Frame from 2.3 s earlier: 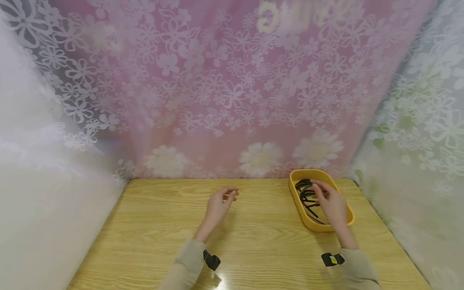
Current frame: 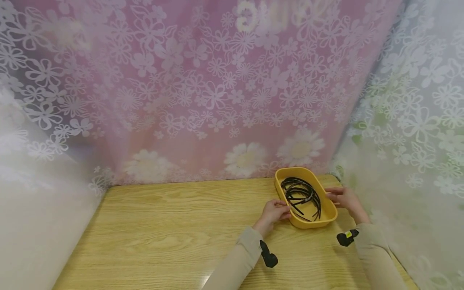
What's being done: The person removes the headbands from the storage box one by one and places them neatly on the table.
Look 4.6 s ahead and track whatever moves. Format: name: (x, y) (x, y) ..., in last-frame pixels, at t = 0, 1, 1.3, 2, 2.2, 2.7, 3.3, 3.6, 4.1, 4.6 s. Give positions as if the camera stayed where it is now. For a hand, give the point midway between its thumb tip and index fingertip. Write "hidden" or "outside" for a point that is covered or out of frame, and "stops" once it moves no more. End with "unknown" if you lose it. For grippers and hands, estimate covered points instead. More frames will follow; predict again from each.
yellow plastic storage box: (305, 197) (301, 199) (299, 199) (293, 200) (291, 200) (288, 201) (285, 202) (282, 202) (275, 202) (270, 203)
left hand: (294, 205) (289, 206) (286, 207) (279, 207) (277, 208) (275, 209) (270, 209) (267, 209) (260, 209) (254, 210)
right hand: (330, 191) (327, 193) (324, 193) (318, 195) (316, 194) (313, 195) (309, 196) (306, 196) (300, 196) (294, 197)

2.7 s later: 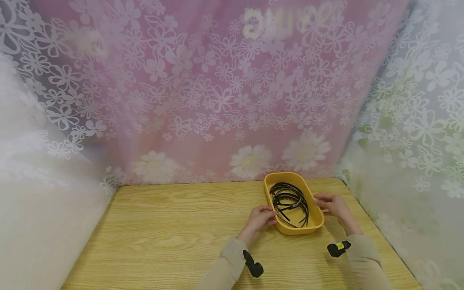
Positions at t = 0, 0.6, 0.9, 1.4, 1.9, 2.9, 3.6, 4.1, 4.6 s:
yellow plastic storage box: (293, 203) (290, 203) (286, 204) (280, 204) (275, 204) (267, 205) (261, 206) (255, 207) (248, 208)
left hand: (280, 210) (275, 211) (272, 210) (265, 210) (259, 211) (251, 213) (245, 214) (237, 214) (230, 215)
right hand: (318, 198) (314, 198) (311, 199) (305, 199) (299, 199) (292, 200) (286, 200) (279, 201) (272, 202)

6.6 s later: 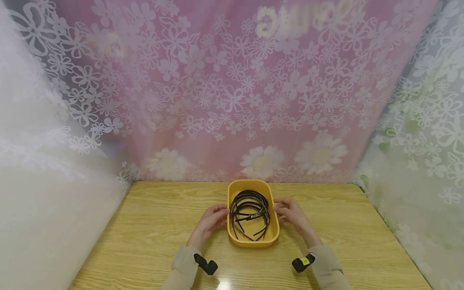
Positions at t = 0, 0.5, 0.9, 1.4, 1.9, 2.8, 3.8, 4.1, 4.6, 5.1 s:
yellow plastic storage box: (253, 213) (252, 219) (252, 223) (252, 228) stops
black toothed headband: hidden hidden hidden hidden hidden hidden hidden hidden (251, 228) (249, 218)
left hand: (234, 208) (232, 213) (232, 217) (232, 222) (230, 219) (238, 214) (235, 215) unknown
right hand: (278, 203) (278, 208) (278, 212) (278, 217) (278, 218) (278, 217) (263, 206) (261, 212) (259, 217) (262, 207)

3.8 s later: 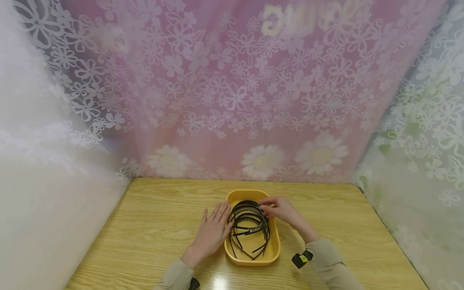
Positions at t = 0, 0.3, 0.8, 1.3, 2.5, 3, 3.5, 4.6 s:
black toothed headband: hidden hidden (251, 226) (250, 216) (251, 199) (257, 197) (276, 194) (293, 201)
right hand: (264, 205) (262, 210) (260, 215) (263, 206) (271, 190) (277, 187) (296, 182) (310, 190)

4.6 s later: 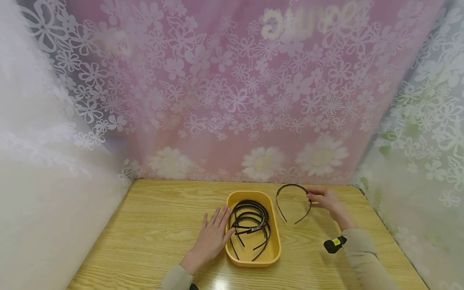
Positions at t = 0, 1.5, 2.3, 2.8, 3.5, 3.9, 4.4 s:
right hand: (310, 191) (306, 201) (307, 189) (298, 185) (271, 187) (264, 192) (264, 198)

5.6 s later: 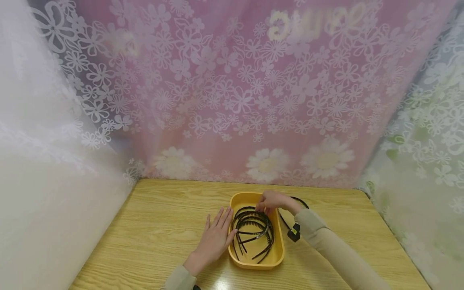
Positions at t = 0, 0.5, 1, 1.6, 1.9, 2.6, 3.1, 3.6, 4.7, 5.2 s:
black toothed headband: hidden (254, 231) (254, 230) (254, 228) (254, 221) (263, 215) (284, 208) (307, 203) (337, 216) (338, 216)
right hand: (263, 208) (261, 212) (263, 213) (265, 211) (268, 203) (277, 196) (297, 190) (322, 187) (345, 197) (344, 198)

